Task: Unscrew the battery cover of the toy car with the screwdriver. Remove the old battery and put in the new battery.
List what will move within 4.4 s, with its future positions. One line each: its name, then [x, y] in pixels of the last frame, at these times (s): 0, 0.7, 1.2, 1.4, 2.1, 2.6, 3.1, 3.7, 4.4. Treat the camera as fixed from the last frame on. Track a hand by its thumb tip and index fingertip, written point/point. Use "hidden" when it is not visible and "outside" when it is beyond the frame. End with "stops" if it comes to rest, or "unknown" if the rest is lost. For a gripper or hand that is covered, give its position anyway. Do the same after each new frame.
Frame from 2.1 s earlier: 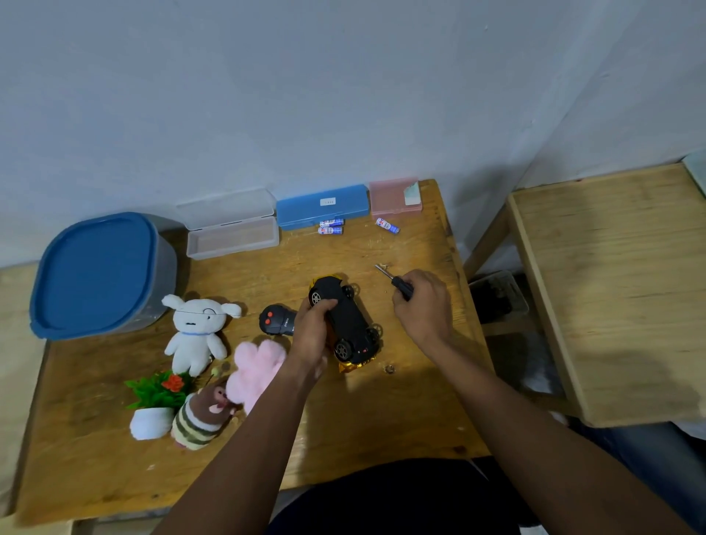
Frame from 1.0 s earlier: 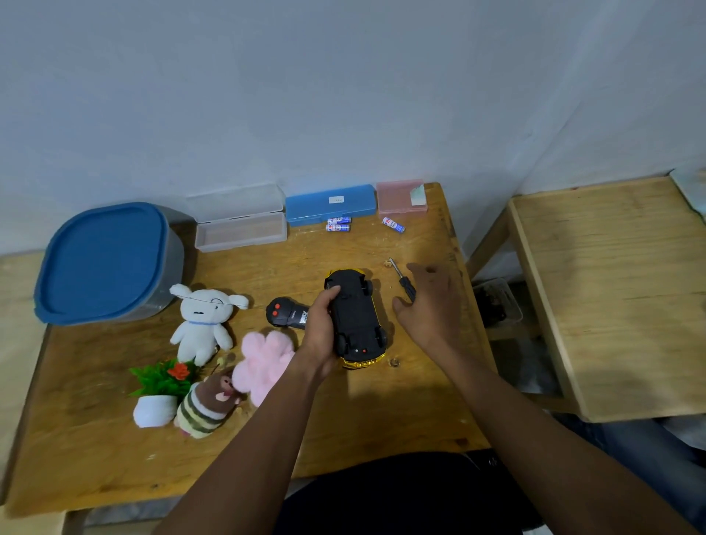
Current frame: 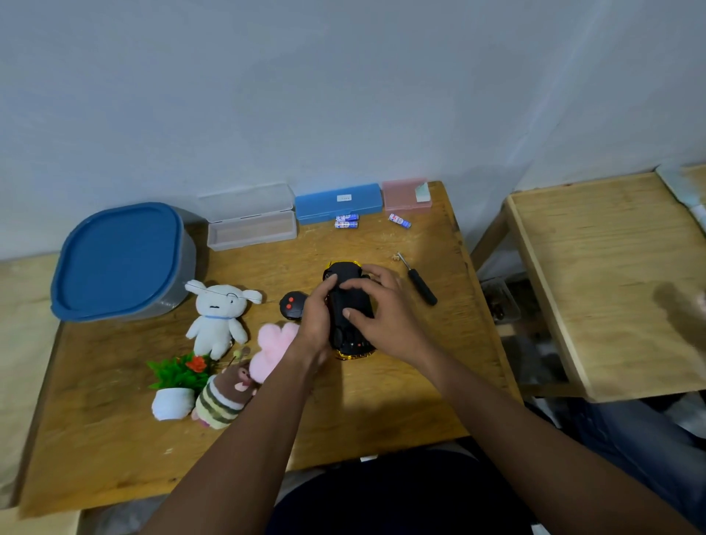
black and yellow toy car: [349, 309] [331, 307] [350, 319] [351, 319] [352, 312] [351, 292] [350, 281] [344, 283] [349, 286]
black battery cover: [350, 304] [383, 294] [391, 317] [392, 317] hidden hidden [394, 319] stops
blue and white battery: hidden [349, 309] [349, 309] [349, 309] [349, 309] [349, 309] [354, 271] [344, 280] [351, 290]
left hand: [335, 279]/[359, 281] [323, 286]/[342, 289] [343, 300]/[357, 302] [344, 300]/[359, 304] [344, 291]/[354, 295] [347, 274]/[349, 266] [345, 261]/[347, 249] [338, 262]/[337, 250] [339, 264]/[340, 252]
right hand: [346, 311]/[342, 286] [388, 299]/[380, 280] [392, 321]/[387, 304] [394, 319]/[389, 302] [367, 298]/[367, 288] [356, 281]/[364, 269] [355, 272]/[365, 251] [342, 272]/[368, 243] [353, 275]/[370, 257]

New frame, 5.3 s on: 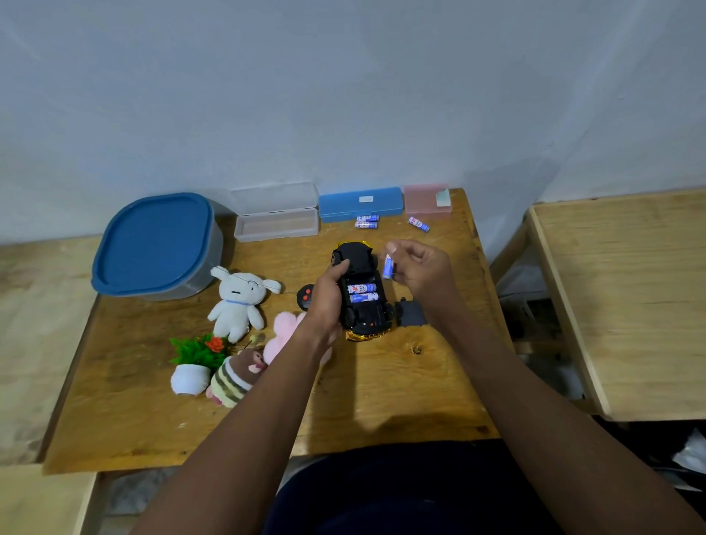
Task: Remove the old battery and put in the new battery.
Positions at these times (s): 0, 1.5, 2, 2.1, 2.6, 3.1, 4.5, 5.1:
black and yellow toy car: [361, 290] [355, 292] [357, 292] [355, 291] [354, 285] [350, 286] [369, 299] [366, 309]
blue and white battery: [388, 266] [372, 280] [383, 283] [388, 290] [387, 284] [392, 281] [395, 270] [384, 255]
blue and white battery: [364, 298] [364, 298] [364, 298] [364, 298] [356, 293] [350, 293] hidden hidden
left hand: [349, 265]/[364, 267] [354, 268]/[361, 262] [346, 268]/[357, 271] [345, 267]/[352, 267] [350, 265]/[350, 255] [339, 263]/[348, 261] [356, 286]/[340, 264] [349, 266]/[338, 246]
right hand: [391, 249]/[385, 250] [356, 286]/[355, 288] [386, 265]/[380, 271] [388, 273]/[380, 278] [367, 289]/[366, 289] [362, 289]/[365, 282] [383, 259]/[382, 260] [374, 251]/[371, 249]

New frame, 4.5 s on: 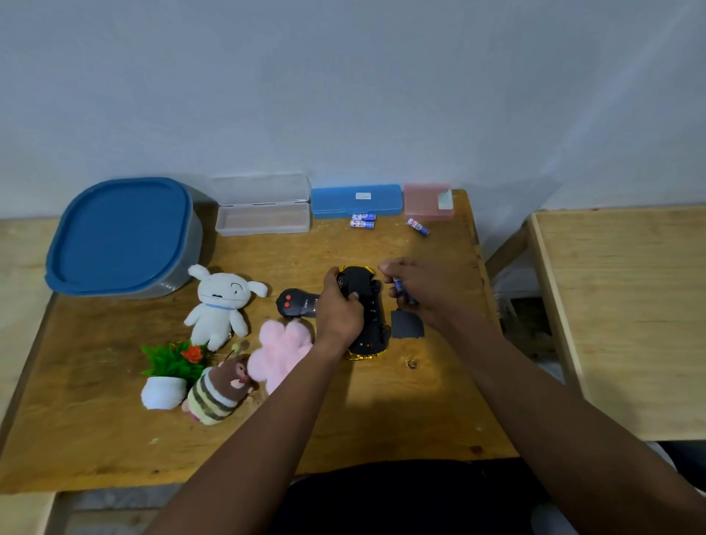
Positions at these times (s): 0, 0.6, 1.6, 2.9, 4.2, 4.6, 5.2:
blue and white battery: [399, 288] [388, 271] hidden [418, 198] stops
small pink plastic box: [428, 201] [428, 201] [419, 195] [428, 186] [426, 198] stops
left hand: [351, 294]/[334, 268] [344, 273]/[333, 249] [408, 218]/[405, 192] [404, 216]/[408, 213] [414, 226]/[402, 207] [384, 251]/[388, 233] [332, 308]/[328, 279]
right hand: [383, 268]/[381, 269] [372, 258]/[369, 255] [439, 206]/[437, 208] [409, 199]/[409, 192] [433, 231]/[431, 199] [429, 225]/[434, 199] [355, 296]/[355, 276]

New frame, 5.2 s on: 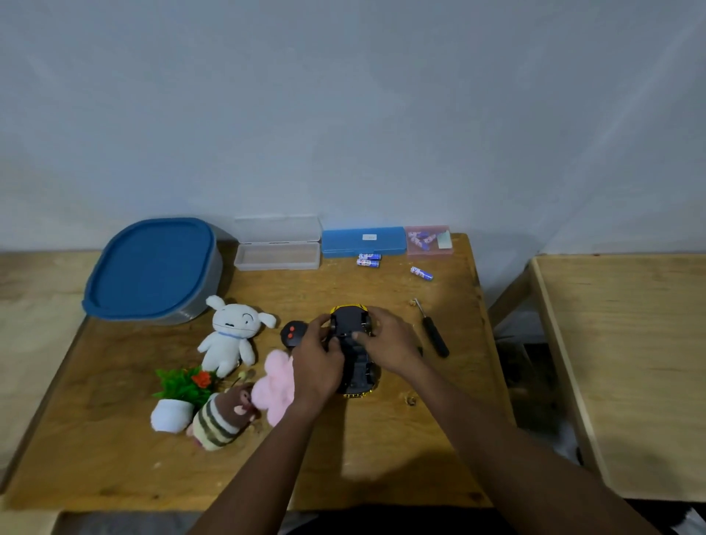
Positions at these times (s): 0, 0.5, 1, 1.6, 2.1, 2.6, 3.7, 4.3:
black and yellow toy car: [353, 350] [360, 313] [369, 303] [349, 313] [340, 307] [334, 297] [333, 286] [331, 282]
blue and white battery: [421, 274] [421, 274] [424, 263] [376, 283] [340, 311] [336, 304] [331, 290] [339, 293]
left hand: [332, 341]/[330, 314] [352, 298]/[372, 299] [354, 283]/[380, 290] [334, 293]/[358, 300] [326, 290]/[352, 293] [315, 282]/[346, 285] [317, 267]/[347, 274] [314, 261]/[342, 274]
right hand: [355, 331]/[356, 312] [385, 272]/[384, 272] [427, 268]/[427, 268] [381, 291]/[374, 260] [344, 306]/[348, 297] [343, 300]/[346, 290] [343, 286]/[334, 255] [369, 262]/[368, 262]

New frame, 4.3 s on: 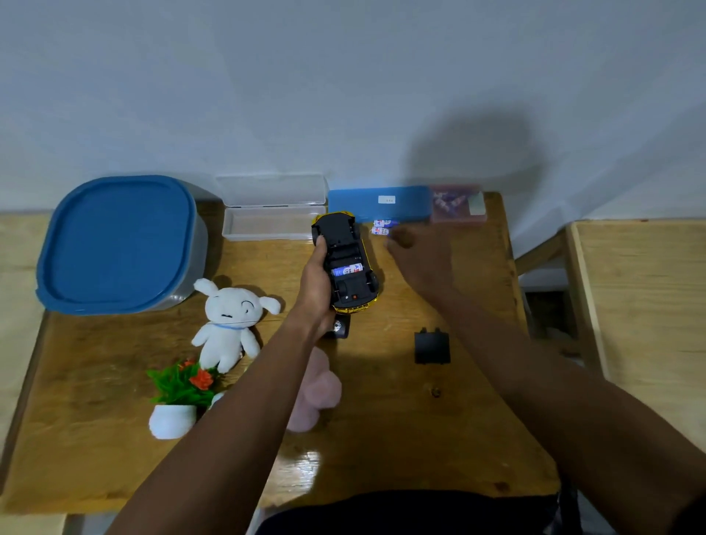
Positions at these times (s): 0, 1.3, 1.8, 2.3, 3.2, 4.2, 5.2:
black and yellow toy car: [346, 263] [349, 268] [356, 271] [358, 265] [361, 256] [346, 252] [345, 249]
blue and white battery: [382, 231] [371, 252] [368, 273] [371, 274] [371, 256] [349, 252] [349, 252]
left hand: [325, 239]/[358, 251] [329, 247]/[362, 250] [341, 251]/[375, 254] [346, 246]/[380, 252] [354, 235]/[368, 240] [342, 252]/[348, 244] [342, 249]/[349, 238]
right hand: [391, 236]/[388, 234] [373, 255]/[374, 242] [366, 278]/[359, 257] [361, 273]/[359, 258] [361, 259]/[384, 244] [381, 236]/[384, 229] [392, 238]/[386, 234]

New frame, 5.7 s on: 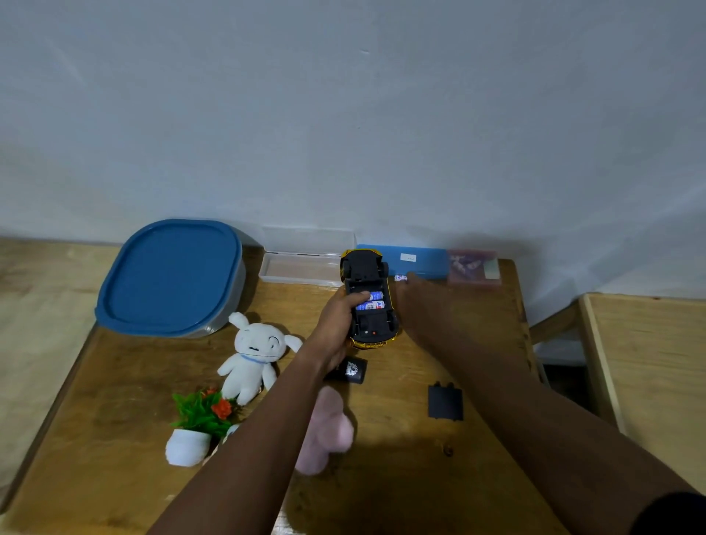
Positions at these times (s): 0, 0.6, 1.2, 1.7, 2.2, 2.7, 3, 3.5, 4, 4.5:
black and yellow toy car: [370, 298] [366, 302] [371, 308] [376, 311] [378, 314] [378, 314] [378, 313] [378, 311] [368, 322] [380, 329]
blue and white battery: [402, 278] [404, 283] [377, 294] [383, 299] [384, 304] [383, 304] [383, 303] [387, 303] [382, 319] [382, 319]
left hand: [368, 297]/[372, 289] [367, 303]/[370, 289] [358, 293]/[384, 297] [357, 294]/[384, 300] [360, 296]/[390, 303] [360, 296]/[390, 301] [361, 296]/[390, 301] [376, 295]/[390, 301] [368, 308]/[384, 312] [380, 319]/[389, 316]
right hand: [406, 297]/[404, 293] [407, 284]/[408, 289] [383, 295]/[388, 286] [392, 299]/[396, 289] [393, 303]/[396, 293] [393, 305]/[399, 293] [394, 306]/[397, 292] [392, 309]/[396, 294] [384, 328]/[387, 307] [431, 319]/[426, 310]

